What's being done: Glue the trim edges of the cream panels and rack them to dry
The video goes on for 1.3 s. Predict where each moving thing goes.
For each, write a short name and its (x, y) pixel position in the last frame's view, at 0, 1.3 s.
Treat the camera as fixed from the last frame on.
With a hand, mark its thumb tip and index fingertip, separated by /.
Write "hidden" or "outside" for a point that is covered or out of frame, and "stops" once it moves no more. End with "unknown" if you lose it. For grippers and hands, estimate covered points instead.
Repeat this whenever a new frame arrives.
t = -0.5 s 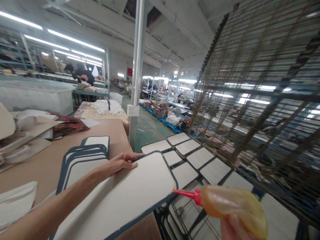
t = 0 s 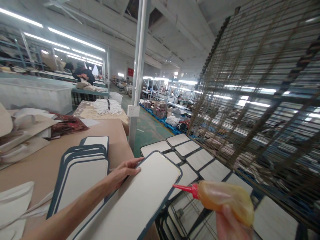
glue bottle with red nozzle: (221, 199) (205, 197)
cream panel with dark trim: (135, 200) (128, 209)
left hand: (143, 170)/(145, 159) (141, 165)/(140, 165)
right hand: (222, 202)/(232, 192) (209, 196)/(214, 186)

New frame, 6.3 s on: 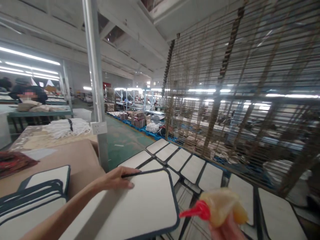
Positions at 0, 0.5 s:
glue bottle with red nozzle: (220, 207) (203, 180)
cream panel with dark trim: (129, 210) (105, 228)
left hand: (133, 185)/(140, 171) (117, 197)/(130, 189)
right hand: (228, 204)/(219, 197) (207, 181)/(210, 169)

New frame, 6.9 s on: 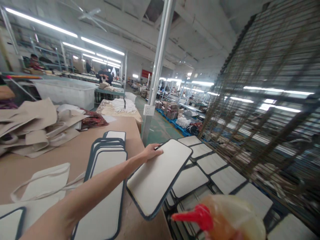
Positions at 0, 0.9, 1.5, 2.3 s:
glue bottle with red nozzle: hidden (278, 207) (245, 205) (198, 194)
cream panel with dark trim: (159, 175) (153, 187) (163, 186) (164, 181)
left hand: (164, 153)/(164, 149) (157, 168)/(163, 160) (165, 168)/(165, 165) (161, 171)/(168, 163)

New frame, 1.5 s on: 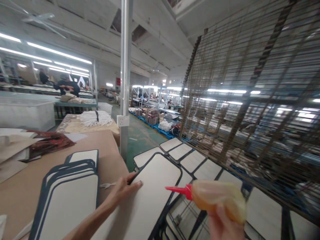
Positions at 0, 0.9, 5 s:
glue bottle with red nozzle: (216, 197) (178, 200) hidden
cream panel with dark trim: (142, 203) (143, 198) (190, 220)
left hand: (142, 182)/(144, 177) (139, 186)/(147, 175) (61, 226)/(32, 230)
right hand: (220, 202)/(223, 193) (180, 194)/(190, 186) unknown

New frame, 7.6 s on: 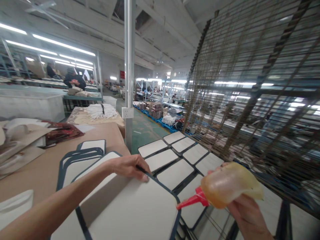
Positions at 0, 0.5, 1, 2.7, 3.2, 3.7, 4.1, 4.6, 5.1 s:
glue bottle with red nozzle: (228, 185) (226, 186) (224, 192) (222, 194) (211, 182) (205, 182) (200, 183) (196, 186) (199, 193)
cream panel with dark trim: (127, 208) (125, 207) (127, 207) (140, 186) (142, 189) (136, 196) (134, 195) (131, 199) (136, 197)
left hand: (150, 182)/(147, 186) (146, 174)/(138, 177) (145, 168)/(137, 172) (139, 161)/(137, 166) (137, 166)/(137, 173) (133, 169)/(136, 179) (134, 168)/(136, 175) (137, 162)/(138, 167) (142, 155)/(142, 161)
right hand: (230, 186)/(224, 165) (227, 189)/(228, 169) (226, 193)/(222, 173) (218, 196)/(227, 184) (209, 184)/(218, 175) (205, 184)/(212, 177) (201, 185)/(208, 175) (197, 186)/(202, 175) (199, 193)/(205, 177)

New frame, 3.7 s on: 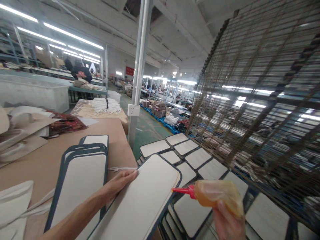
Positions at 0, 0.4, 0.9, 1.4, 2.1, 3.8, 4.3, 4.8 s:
glue bottle with red nozzle: (217, 195) (210, 194) (208, 199) (211, 207) (215, 217) hidden hidden hidden
cream panel with dark trim: (140, 201) (139, 200) (135, 205) (139, 202) (145, 188) (152, 172) (155, 171) (158, 169)
left hand: (139, 173)/(141, 183) (140, 171)/(141, 178) (143, 164)/(144, 169) (149, 158)/(148, 163) (148, 151)/(148, 155) (140, 154)/(145, 155) unknown
right hand: (217, 197)/(224, 189) (212, 198)/(219, 186) (210, 200)/(214, 187) (213, 209)/(217, 189) (215, 222)/(216, 200) unknown

